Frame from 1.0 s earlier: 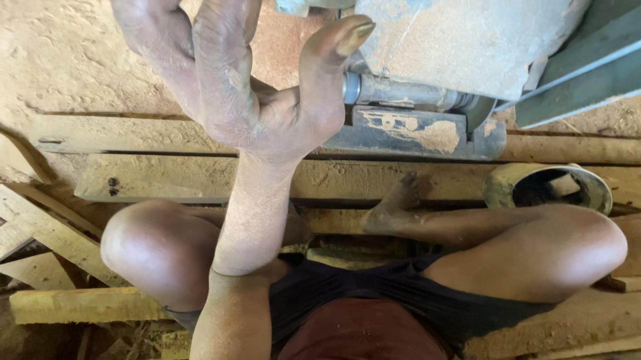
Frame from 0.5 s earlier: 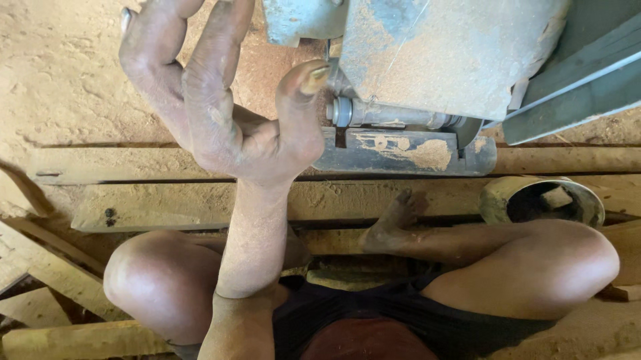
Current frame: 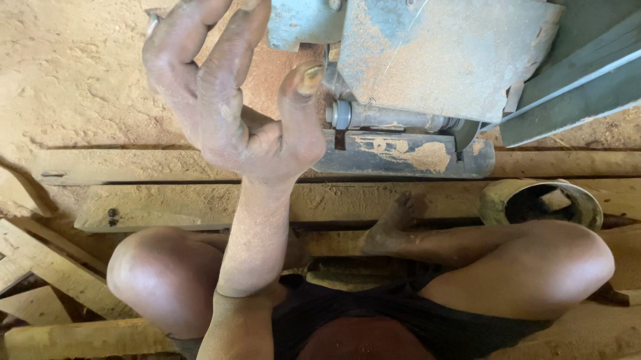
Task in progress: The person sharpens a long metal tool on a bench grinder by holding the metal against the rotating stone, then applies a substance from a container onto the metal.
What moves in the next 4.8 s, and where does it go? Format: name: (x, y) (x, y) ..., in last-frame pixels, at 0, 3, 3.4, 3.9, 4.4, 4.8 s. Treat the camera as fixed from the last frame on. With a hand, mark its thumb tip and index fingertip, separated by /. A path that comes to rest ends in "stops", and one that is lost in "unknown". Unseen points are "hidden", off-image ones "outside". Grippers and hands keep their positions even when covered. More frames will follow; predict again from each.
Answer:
right hand: (478, 76)/(486, 67) (396, 121)/(398, 119) (396, 123)/(405, 123) (403, 120)/(408, 118) stops

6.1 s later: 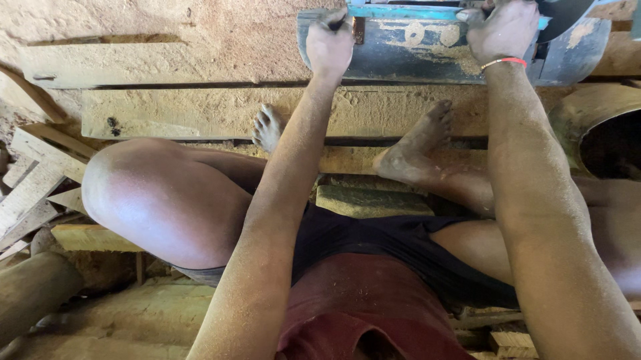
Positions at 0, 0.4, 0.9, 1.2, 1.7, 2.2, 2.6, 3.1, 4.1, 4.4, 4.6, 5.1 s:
long teal metal blade: (447, 14) (448, 14) (451, 14) (453, 14) (452, 17) (448, 16) (445, 17) (443, 16) (431, 18) (427, 19) (424, 17) (422, 16)
left hand: (350, 18)/(347, 10) (350, 23)/(346, 10) (357, 23)/(350, 10) (359, 26)/(352, 12) (357, 26)/(349, 11) (353, 26)/(347, 11) (349, 22)/(345, 10) (346, 22)/(342, 8) (338, 25)/(334, 6) (337, 23)/(332, 5) (333, 24)/(327, 7) (330, 24)/(324, 9)
right hand: (478, 14)/(490, 17) (474, 15)/(488, 18) (482, 17)/(494, 17) (483, 16)/(501, 8) (481, 16)/(492, 14) (477, 17)/(492, 11) (472, 17)/(493, 7) (475, 17)/(481, 10) (465, 19)/(470, 16) (456, 19)/(466, 19) (454, 17)/(462, 17) (453, 16)/(458, 13)

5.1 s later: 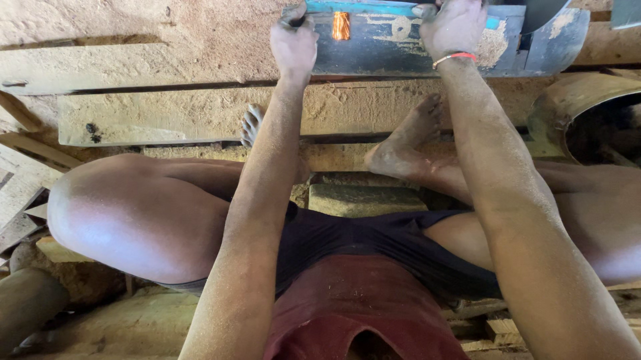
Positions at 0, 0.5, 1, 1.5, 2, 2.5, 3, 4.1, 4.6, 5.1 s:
long teal metal blade: (402, 10) (398, 9) (392, 10) (387, 11) (382, 11) (375, 22) (370, 26) (356, 33) (356, 31) (353, 25)
left hand: (309, 21)/(303, 5) (305, 18)/(299, 4) (299, 17)/(294, 5) (295, 20)/(290, 7) (290, 22)/(285, 9) (290, 28)/(293, 32) (288, 30)/(282, 23) (274, 37)/(271, 27) (272, 33)/(270, 27) (262, 18)/(263, 16)
right hand: (433, 8)/(438, 6) (428, 7)/outside (423, 7)/outside (415, 9)/(422, 1) (408, 6)/(420, 0) (394, 18)/(412, 8) (392, 22)/(404, 11) (381, 31)/(394, 23) (379, 32)/(390, 23) (374, 30)/(393, 21)

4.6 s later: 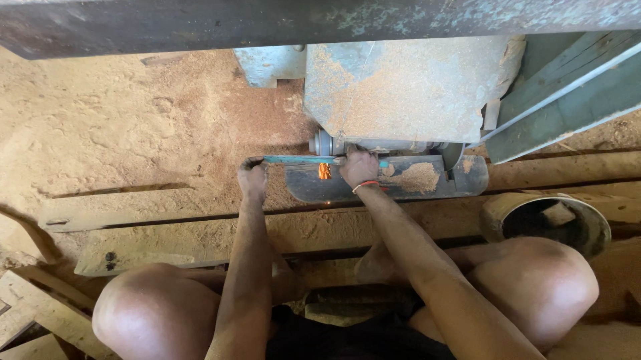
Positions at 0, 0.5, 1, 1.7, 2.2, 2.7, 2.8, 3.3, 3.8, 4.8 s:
long teal metal blade: (325, 160) (323, 157) (288, 141) (281, 133) (292, 128) (282, 131) (279, 132) (271, 132) (270, 134) (350, 149)
left hand: (264, 163)/(263, 159) (258, 153)/(259, 152) (228, 127)/(229, 128) unknown
right hand: (342, 160)/(349, 154) (338, 160)/(350, 154) (333, 159)/(335, 153) (327, 163)/(329, 154) (328, 153)/(328, 134) (323, 160)/(325, 138) (321, 162)/(325, 140) (319, 166)/(318, 148) (319, 163)/(319, 157) (372, 146)/(373, 145)

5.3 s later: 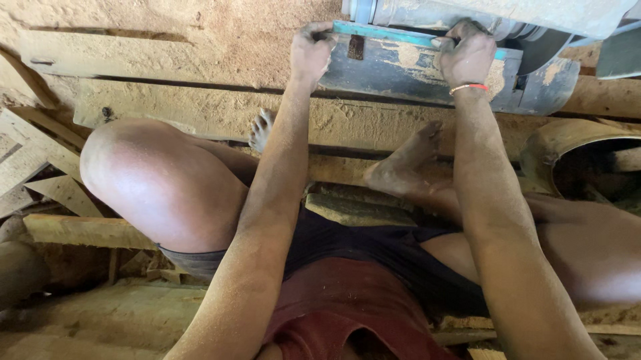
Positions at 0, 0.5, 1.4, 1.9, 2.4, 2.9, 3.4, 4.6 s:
long teal metal blade: (419, 39) (425, 41) (439, 45) (442, 46) (439, 42) (438, 42) (435, 42) (429, 41)
left hand: (333, 38)/(334, 27) (338, 43)/(336, 30) (356, 50)/(352, 33) (357, 52)/(352, 34) (354, 50)/(349, 32) (353, 49)/(348, 32) (350, 47)/(346, 31) (346, 48)/(339, 29)
right hand: (449, 39)/(448, 38) (456, 41)/(454, 40) (471, 46)/(473, 42) (471, 46)/(473, 43) (466, 40)/(471, 39) (463, 39)/(469, 42) (461, 40)/(468, 39) (456, 39)/(462, 39)

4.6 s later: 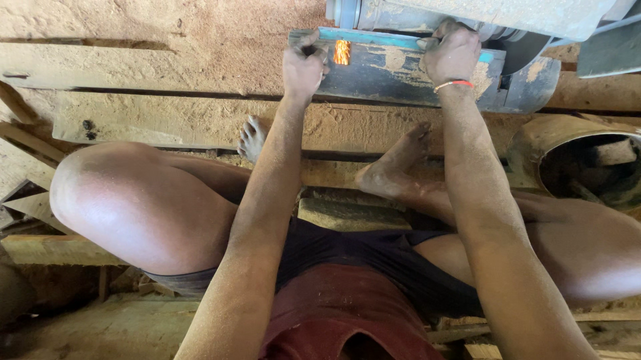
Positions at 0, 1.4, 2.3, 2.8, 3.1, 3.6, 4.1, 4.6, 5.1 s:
long teal metal blade: (406, 42) (394, 42) (386, 41) (384, 42) (381, 42) (377, 40) (372, 40) (368, 39) (360, 40)
left hand: (324, 52)/(317, 33) (315, 54)/(306, 34) (307, 52)/(300, 34) (305, 51)/(298, 35) (302, 50)/(295, 34) (300, 48)/(292, 33) (295, 48)/(287, 32) (287, 48)/(283, 32) (279, 46)/(278, 32)
right hand: (433, 39)/(437, 39) (420, 37)/(427, 39) (411, 38)/(418, 40) (411, 39)/(416, 37) (409, 38)/(413, 39) (402, 36)/(408, 40) (400, 37)/(404, 38) (394, 36)/(400, 39) (395, 36)/(394, 41)

